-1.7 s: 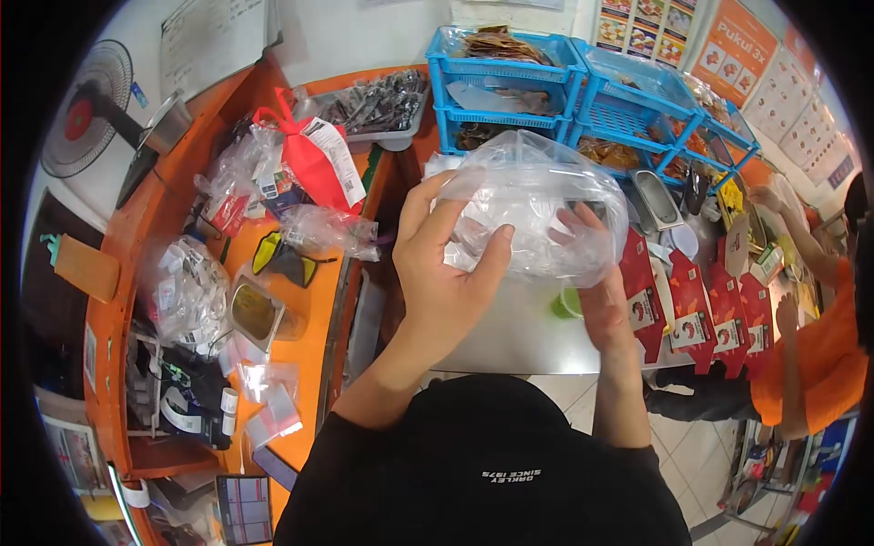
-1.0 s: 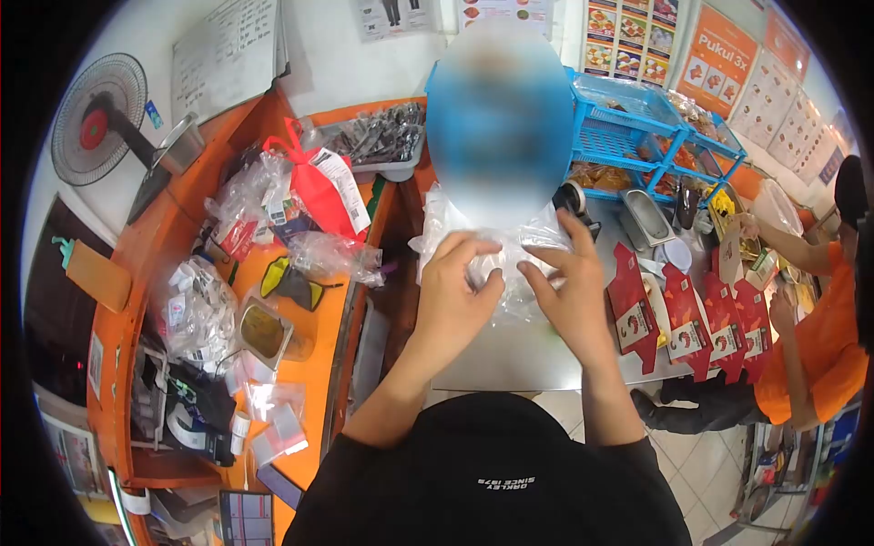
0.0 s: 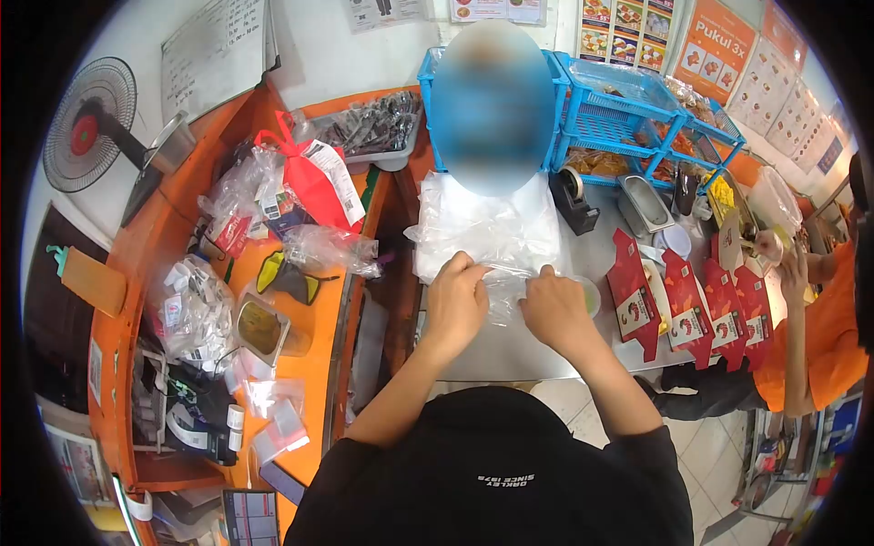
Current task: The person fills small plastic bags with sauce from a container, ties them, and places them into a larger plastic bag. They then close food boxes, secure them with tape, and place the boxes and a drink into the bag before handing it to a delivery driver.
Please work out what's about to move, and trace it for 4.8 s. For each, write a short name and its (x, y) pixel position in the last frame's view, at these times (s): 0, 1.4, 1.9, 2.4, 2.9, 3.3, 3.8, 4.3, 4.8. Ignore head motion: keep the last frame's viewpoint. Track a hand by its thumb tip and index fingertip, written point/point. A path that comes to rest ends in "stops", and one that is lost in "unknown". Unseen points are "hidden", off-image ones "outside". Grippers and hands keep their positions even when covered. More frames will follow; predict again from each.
clear plastic bag: (504, 291) (509, 323) (512, 337) (505, 343) (480, 346) (442, 381) (383, 364) (393, 292) (498, 354)
cup of green drink: (586, 296) (586, 296) (586, 296) (586, 296) (586, 296) (383, 409) (358, 378) (327, 354) (446, 374)
left hand: (478, 280)/(490, 268) (482, 305)/(483, 303) (484, 319)/(479, 323) (496, 307)/(493, 305) (475, 354)/(467, 273) (470, 358)/(476, 345) (411, 343)/(410, 327) (378, 254)/(378, 288) (513, 318)/(496, 331)
right hand: (533, 301)/(536, 294) (552, 348)/(552, 336) (554, 342)/(551, 345) (557, 320)/(558, 310) (510, 313)/(508, 299) (388, 356)/(393, 362) (474, 336)/(471, 340) (513, 298)/(541, 257) (522, 323)/(508, 316)

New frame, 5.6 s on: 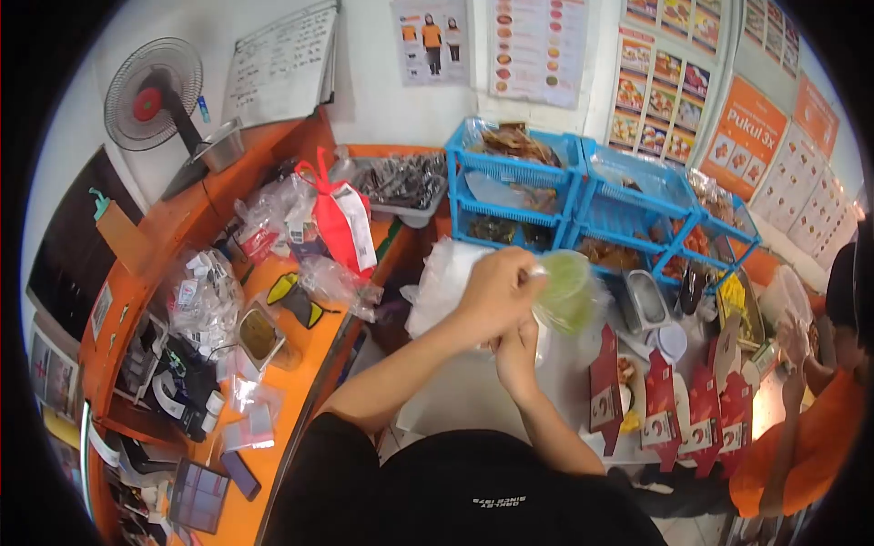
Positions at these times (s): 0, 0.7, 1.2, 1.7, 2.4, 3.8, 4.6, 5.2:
clear plastic bag: (563, 293) (479, 400) (482, 401) (470, 397) (463, 402) (488, 397) (482, 360) (461, 355)
cup of green drink: (564, 291) (479, 415) (479, 418) (478, 403) (465, 414) (479, 405) (481, 364) (462, 362)
long paper receipt: hidden (637, 347) (637, 347) (637, 347) (637, 347) (637, 347) (616, 302) (539, 386)
left hand: (541, 281)/(528, 279) (488, 383)/(485, 378) (487, 383)/(486, 377) (480, 382)/(481, 376) (468, 387)/(480, 377) (488, 379)/(486, 369) (506, 350)/(508, 338) (526, 394)/(531, 378)
right hand: (512, 309)/(504, 312) (491, 375)/(488, 378) (496, 382)/(495, 391) (489, 387)/(487, 379) (481, 389)/(480, 384) (535, 376)/(533, 373) (623, 335)/(626, 324) (562, 425)/(559, 398)

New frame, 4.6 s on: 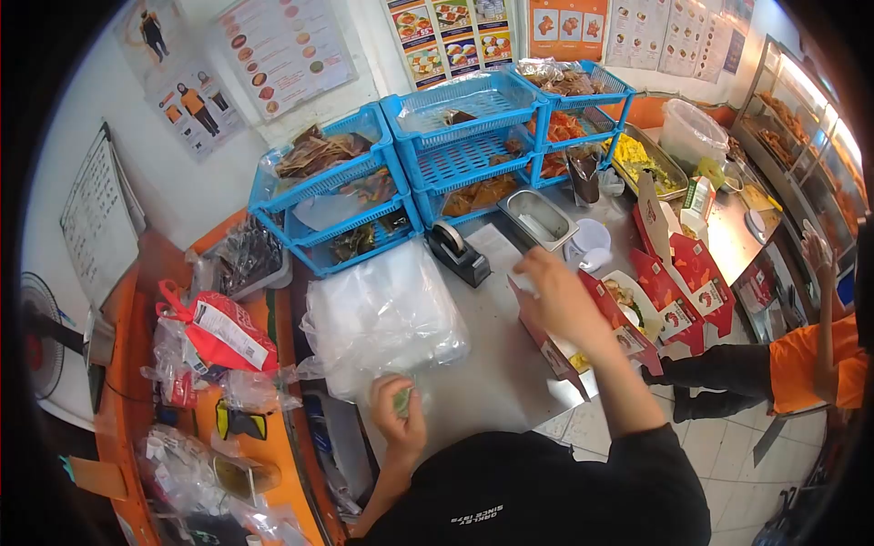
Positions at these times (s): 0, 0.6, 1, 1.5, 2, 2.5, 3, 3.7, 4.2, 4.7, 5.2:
clear plastic bag: (400, 400) (385, 390) stops
long paper receipt: (500, 255) (477, 377) (473, 383) (474, 385) (476, 383) (483, 367) (463, 373) (461, 401) (465, 400) (470, 399) (474, 402)
small steel pan: (537, 220) (537, 220) (537, 220) (520, 217) stops
left hand: (409, 387)/(402, 375) (472, 387)/(467, 369) (465, 388)/(462, 368) (464, 389)/(464, 376) (463, 386)/(462, 373) (471, 395)/(463, 366) (471, 429)/(450, 391) (467, 413)/(454, 388) (465, 432)/(450, 394) (476, 424)/(458, 386) (473, 424)/(453, 384)
right hand: (524, 293)/(522, 277) (514, 416)/(497, 389) (565, 210)/(572, 200) (545, 217)/(547, 207) (579, 247)/(583, 245) (601, 277)/(593, 267) (445, 428)/(438, 424) (435, 447)/(431, 437) (481, 418)/(476, 408) (502, 427)/(494, 410) (484, 398)/(477, 387)

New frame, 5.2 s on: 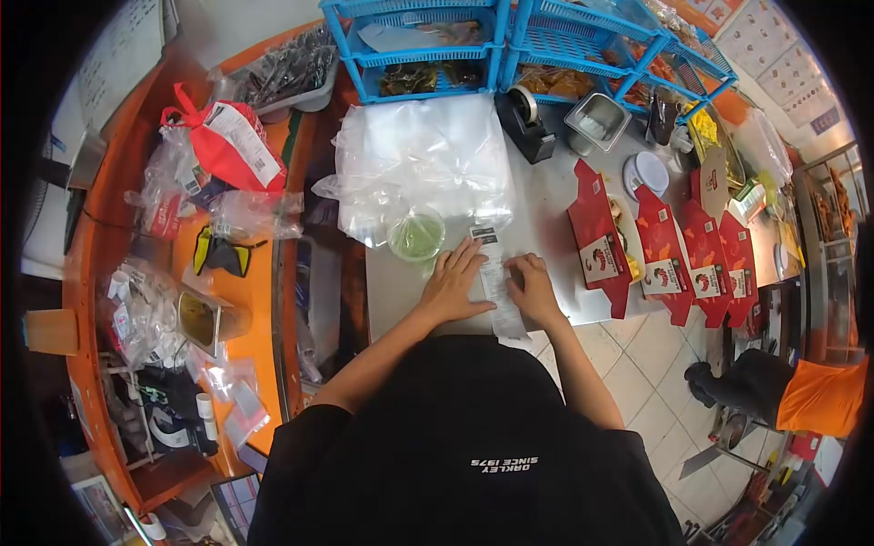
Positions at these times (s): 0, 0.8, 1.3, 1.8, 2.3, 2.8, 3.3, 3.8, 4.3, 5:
red food box: (605, 242) (605, 242) (605, 242) (602, 233) (605, 234) (599, 227) (583, 234) stops
right hand: (512, 278)/(509, 264) (501, 261)/(498, 257) (500, 274)/(494, 265) (612, 267)/(624, 256) (687, 258)/(709, 253) (613, 233)/(630, 215) (527, 306)/(535, 318) (502, 287)/(505, 281) (502, 276)/(499, 269) (508, 281)/(505, 276)

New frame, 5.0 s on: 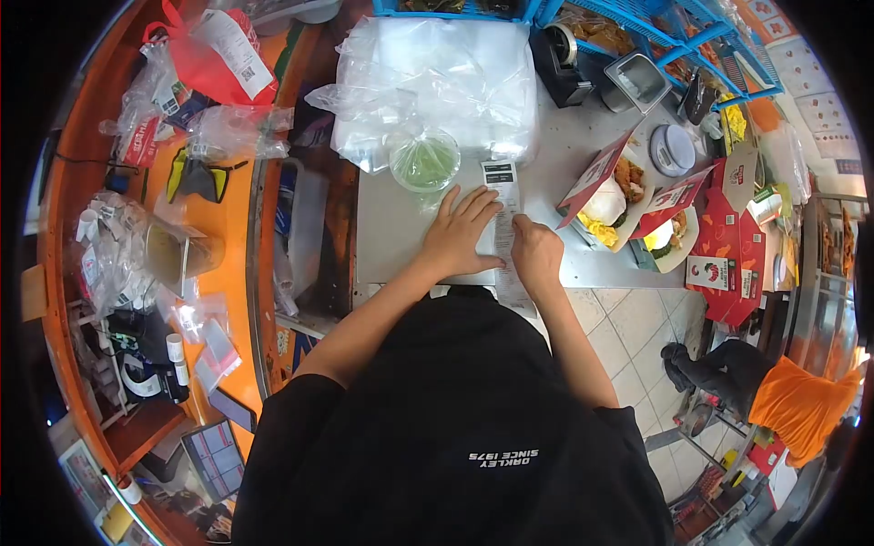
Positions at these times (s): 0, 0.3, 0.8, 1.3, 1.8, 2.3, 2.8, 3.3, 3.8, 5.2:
long paper receipt: (507, 232) (504, 231) (503, 231) (506, 233) (511, 232) (511, 234) (514, 237) (510, 222) (506, 230) (541, 252)
red food box: (713, 254) (713, 254) (713, 254) (713, 254) (713, 254) (717, 243) (697, 236) stops
left hand: (498, 259)/(501, 202) (497, 259)/(500, 201) (496, 258)/(500, 201) (499, 257)/(501, 206) (504, 257)/(507, 212) (504, 259)/(509, 215) (505, 258)/(513, 216) (503, 262)/(507, 210) unknown
right hand: (520, 228)/(517, 222) (516, 232)/(513, 227) (513, 240)/(513, 238) (520, 242)/(521, 238) (550, 287)/(550, 284) (723, 252)/(725, 241) (682, 217)/(708, 206) (517, 272)/(523, 255) (520, 224)/(516, 218) (666, 297)/(666, 297)

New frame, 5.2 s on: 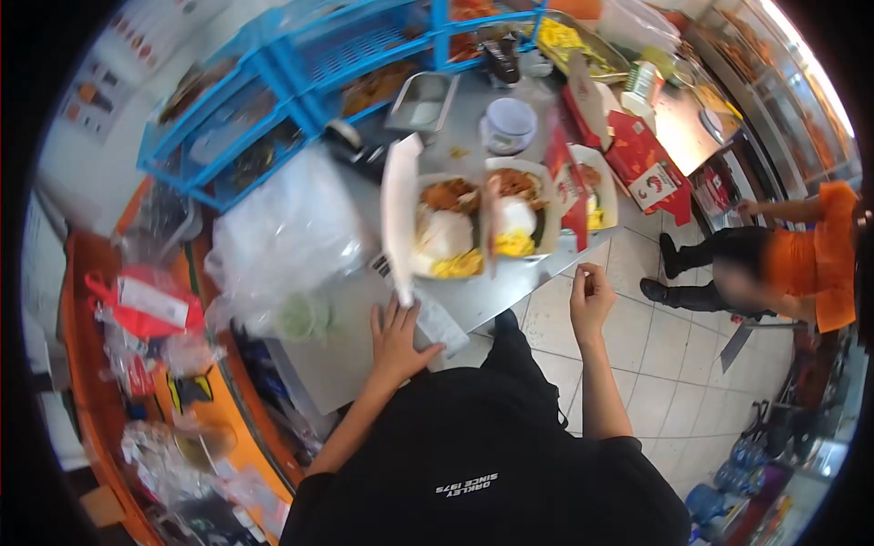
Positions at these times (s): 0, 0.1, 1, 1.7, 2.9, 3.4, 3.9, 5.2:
long paper receipt: (430, 317) (447, 310) (454, 314) (442, 309) (436, 308) (437, 307) (437, 308) (428, 304)
orange pen: hidden hidden (626, 195) (533, 301) (483, 318) (482, 321) (482, 329) (467, 328)
left hand: (438, 344)/(413, 301) (455, 336)/(427, 296) (455, 327)/(427, 289) (454, 331)/(424, 294) stops
right hand: (575, 268)/(575, 268) (600, 255)/(600, 256) (637, 204)/(640, 205) (533, 288)/(549, 285) (459, 311)/(472, 315) (462, 315)/(477, 319) (463, 322)/(475, 324) (456, 321)/(466, 323)

